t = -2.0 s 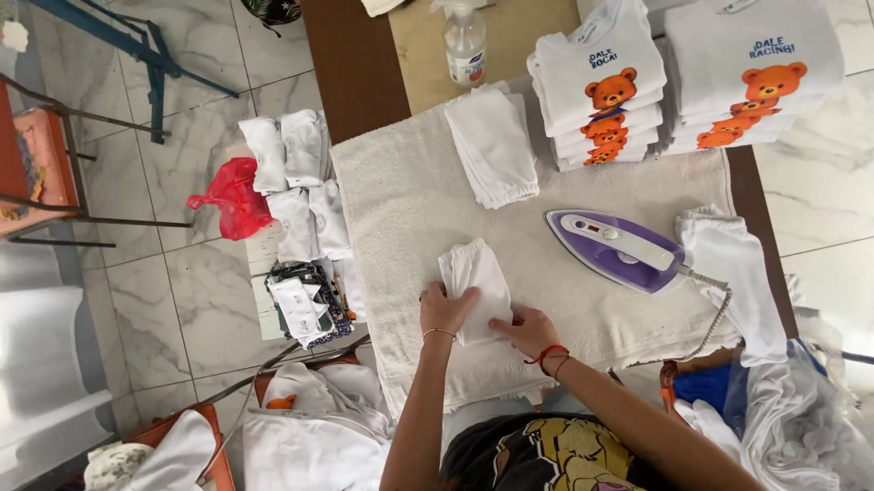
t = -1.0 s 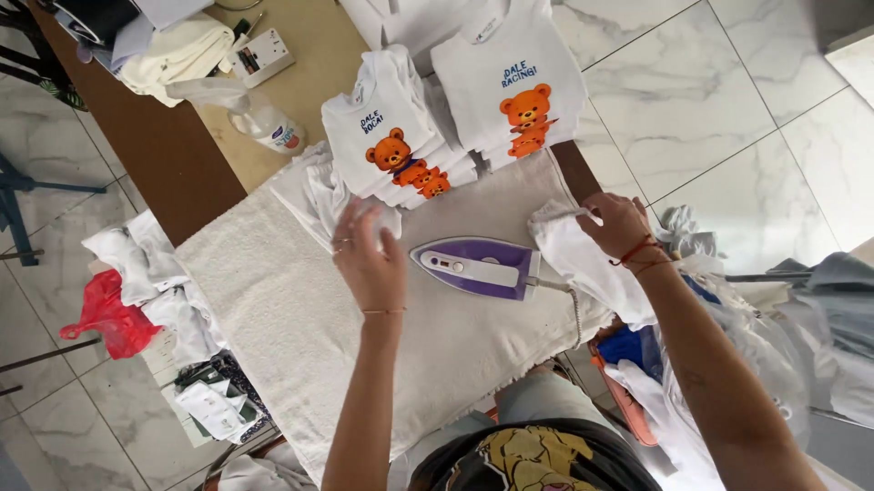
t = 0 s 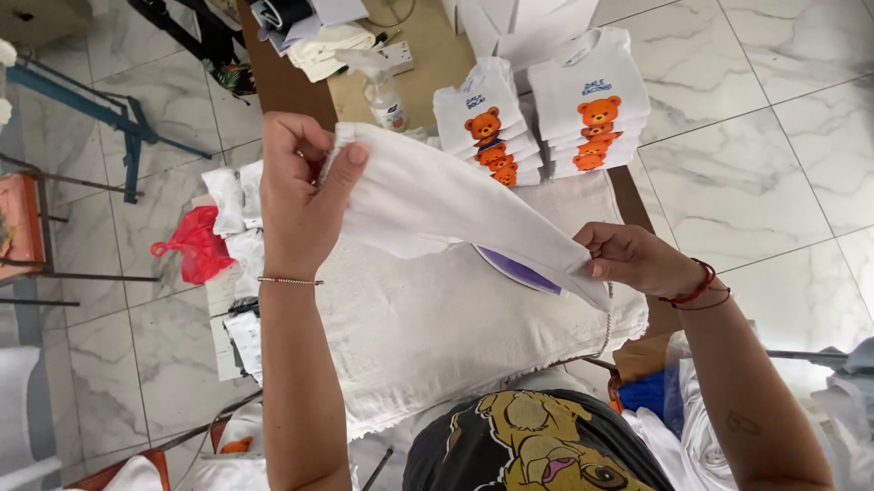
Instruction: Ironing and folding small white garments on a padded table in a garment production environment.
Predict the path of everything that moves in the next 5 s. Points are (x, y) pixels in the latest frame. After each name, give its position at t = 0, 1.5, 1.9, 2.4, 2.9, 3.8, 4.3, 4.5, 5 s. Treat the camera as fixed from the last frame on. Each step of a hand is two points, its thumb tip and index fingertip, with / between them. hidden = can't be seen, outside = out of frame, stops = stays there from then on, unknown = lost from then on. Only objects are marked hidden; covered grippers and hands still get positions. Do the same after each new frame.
white baby pants: (437, 202) (402, 306) (401, 318) (406, 322) (389, 321) (409, 321) (410, 330) (408, 329) (402, 331)
purple and white iron: (519, 270) (519, 270) (519, 270) (519, 270) (519, 270) (519, 270) (512, 312) (506, 337) (493, 344)
left hand: (349, 144)/(312, 140) (357, 349)/(365, 355) (374, 352)/(360, 359) (370, 359)/(357, 371) (357, 336)/(343, 326) (437, 334)/(433, 340) (387, 374)/(369, 383) (379, 380)/(373, 387) (377, 382)/(370, 387)
right hand: (583, 268)/(571, 262) (506, 328)/(507, 333) (501, 329)/(500, 332) (490, 346)/(503, 343) (503, 322)/(519, 316) (520, 286)/(520, 285) (487, 330)/(476, 306) (486, 360)/(466, 341) (477, 371)/(452, 346)

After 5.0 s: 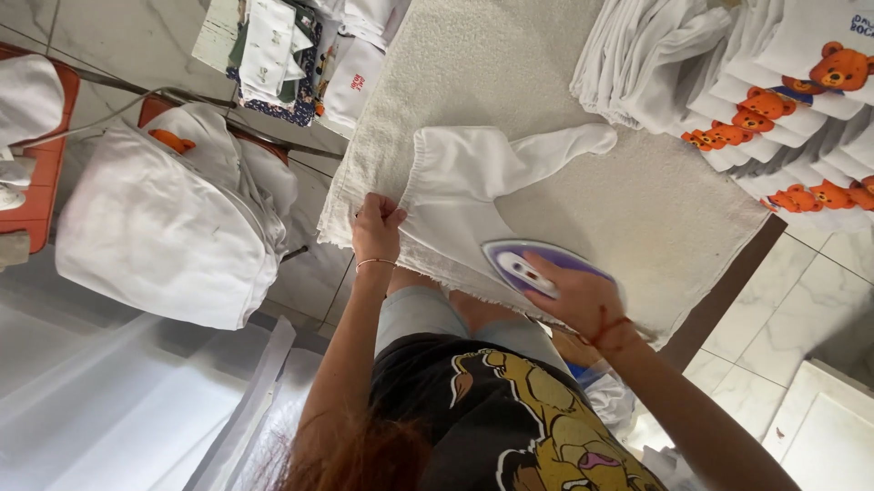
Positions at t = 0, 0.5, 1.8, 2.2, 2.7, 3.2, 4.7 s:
purple and white iron: (549, 277) (508, 253) (666, 255) stops
left hand: (404, 213)/(393, 212) (403, 213)/(393, 210) (548, 293)/(539, 272) (541, 254)/(522, 255) (535, 250)/(521, 244) (547, 321)/(577, 285) (530, 281)/(521, 272)
right hand: (525, 292)/(523, 251) (485, 269)/(493, 230) (562, 311)/(566, 289) (555, 256)/(556, 247) (538, 255)/(548, 237) (612, 255)/(598, 250) (543, 269)/(563, 259)

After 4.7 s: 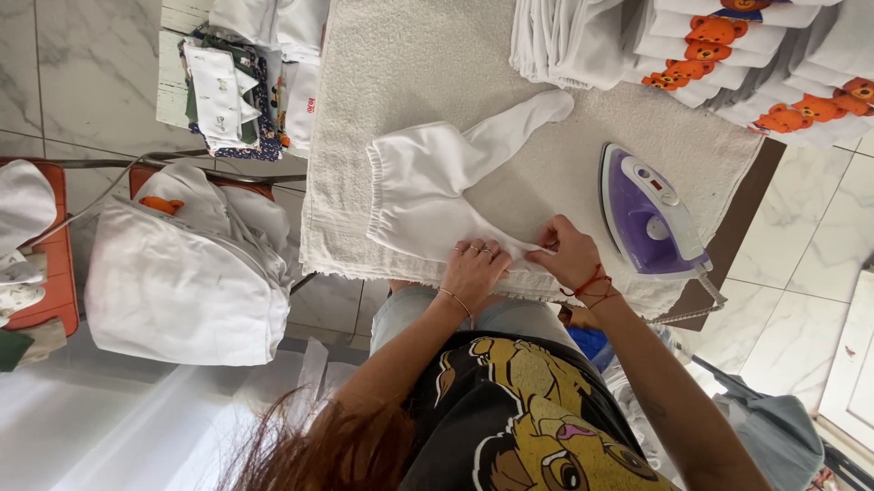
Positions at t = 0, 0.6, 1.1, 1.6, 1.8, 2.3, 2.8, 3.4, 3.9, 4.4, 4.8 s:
white baby pants: (440, 188) (440, 193) (434, 200) (436, 201) (434, 202) (427, 200) (430, 205) (435, 201) (465, 232) (455, 281) (463, 184)
purple and white iron: (651, 213) (651, 213) (651, 213) (638, 209) (575, 251) (496, 266) (556, 284) (570, 285) (670, 257) stops
left hand: (513, 270)/(502, 263) (384, 234)/(374, 238) (387, 238)/(374, 240) (375, 237)/(386, 227) (370, 239)/(384, 231) (357, 247)/(369, 221) (361, 247)/(371, 232) (380, 163)/(368, 180) (449, 228)/(431, 240) (327, 280)/(338, 294) (441, 137)/(429, 99)
right hand: (523, 255)/(542, 240) (516, 266)/(526, 256) (514, 274)/(525, 265) (626, 211)/(661, 186) (544, 268)/(543, 231) (471, 290)/(457, 248) (537, 302)/(524, 267) (550, 298)/(541, 270) (570, 208)/(577, 163) (555, 286)/(567, 275) (619, 250)/(618, 245)

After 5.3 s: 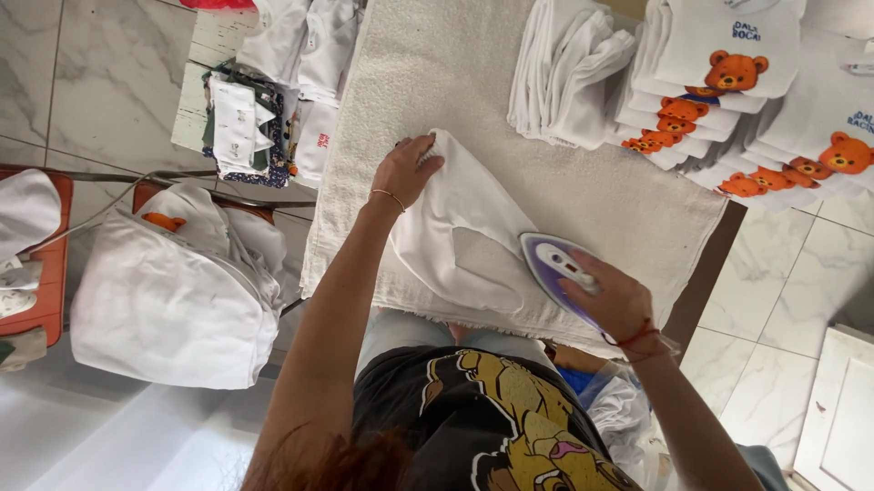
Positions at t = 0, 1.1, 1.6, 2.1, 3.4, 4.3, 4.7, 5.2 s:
white baby pants: (457, 215) (422, 214) (410, 228) (406, 230) (445, 217) (442, 211) (439, 216) (481, 241)
purple and white iron: (571, 278) (467, 198) (445, 190) (434, 187) (654, 266) stops
left hand: (440, 163)/(433, 141) (392, 222)/(396, 239) (362, 246)/(366, 251) (365, 246)/(364, 253) (419, 186)/(406, 157) (520, 266)/(544, 243) (408, 203)/(383, 185) (486, 270)/(500, 210)
right hand: (564, 280)/(571, 254) (459, 203)/(466, 170) (440, 210)/(422, 184) (421, 202)/(408, 170) (588, 324)/(593, 327) (592, 398)/(606, 381) (478, 238)/(475, 224) (486, 251)/(491, 214)

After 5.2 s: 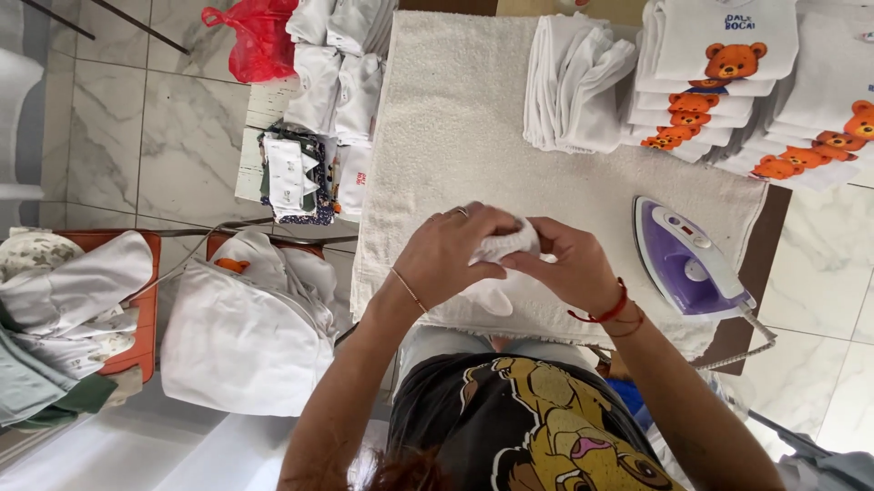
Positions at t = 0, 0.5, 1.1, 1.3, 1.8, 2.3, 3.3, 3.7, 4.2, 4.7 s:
white baby pants: (503, 251) (554, 253) (512, 265) (511, 267) (502, 266) (497, 262) (558, 262) stops
left hand: (509, 277)/(515, 220) (526, 265)/(522, 224) (435, 248)/(425, 245) (434, 244)/(431, 250) (418, 253)/(410, 251) (427, 260)/(406, 258) (535, 269)/(535, 251) (512, 241)/(505, 235) (508, 239)/(502, 238) (518, 231)/(523, 232)
right hand: (507, 259)/(509, 226) (577, 282)/(584, 240) (557, 287)/(564, 276) (528, 293)/(537, 289) (535, 248)/(542, 242) (492, 269)/(489, 251) (575, 264)/(574, 242) (534, 286)/(530, 272) (526, 282)/(518, 265) (529, 285)/(526, 259)

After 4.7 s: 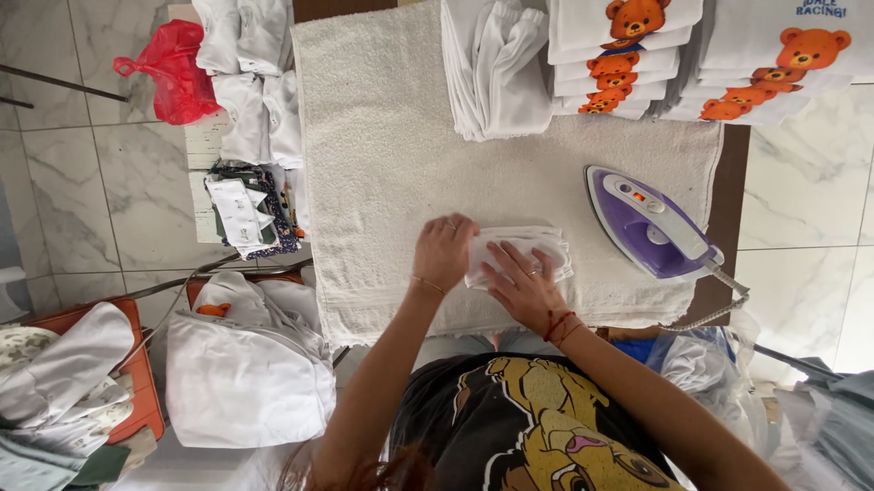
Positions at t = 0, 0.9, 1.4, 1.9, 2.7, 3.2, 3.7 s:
white baby pants: (519, 254) (521, 230) (558, 207) (476, 31) (542, 93) stops
bunch of light grey baby pants: (699, 371) (699, 371) (699, 371) (699, 371) (699, 371) (699, 371) outside
left hand: (468, 232)/(474, 231) (505, 203)/(524, 230) (503, 97)/(518, 92) (484, 111)/(485, 80) (582, 332)/(587, 338) (663, 380)/(663, 382) (698, 402)/(695, 405)
right hand: (487, 287)/(476, 264) (532, 267)/(538, 244) (563, 238)/(569, 206) (488, 67)/(495, 43) (623, 391)/(617, 379) (661, 462)/(720, 443) (740, 485)/(764, 471)

